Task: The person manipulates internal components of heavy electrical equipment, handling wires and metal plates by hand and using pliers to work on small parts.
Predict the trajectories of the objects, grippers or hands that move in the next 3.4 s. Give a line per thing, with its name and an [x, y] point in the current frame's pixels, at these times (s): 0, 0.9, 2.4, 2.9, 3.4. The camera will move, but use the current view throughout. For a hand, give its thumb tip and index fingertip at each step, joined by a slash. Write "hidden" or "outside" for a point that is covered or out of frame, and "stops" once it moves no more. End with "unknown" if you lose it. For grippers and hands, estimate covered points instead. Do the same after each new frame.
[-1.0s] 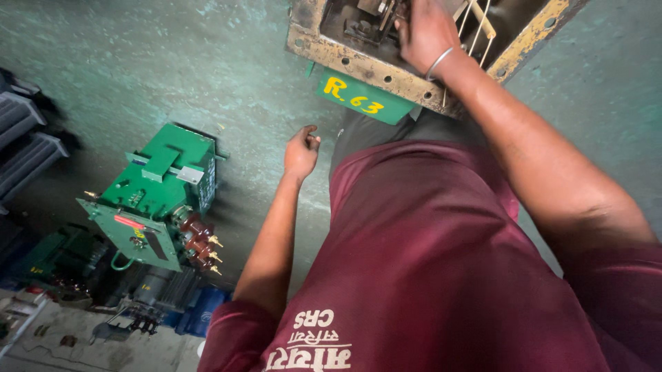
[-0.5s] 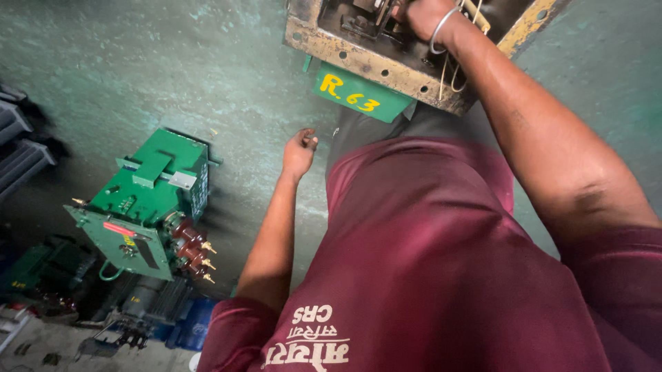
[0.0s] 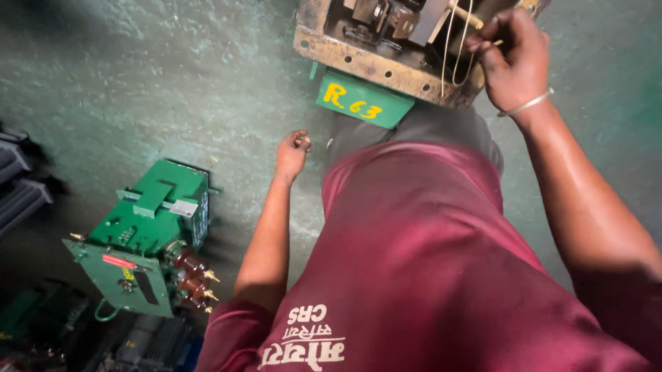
left hand: [308, 141]/[305, 133] [350, 224]/[349, 217] [305, 224]/[300, 215] [440, 203]/[431, 186] outside
right hand: [486, 45]/[488, 37] [550, 172]/[550, 169] [488, 226]/[495, 214] unknown

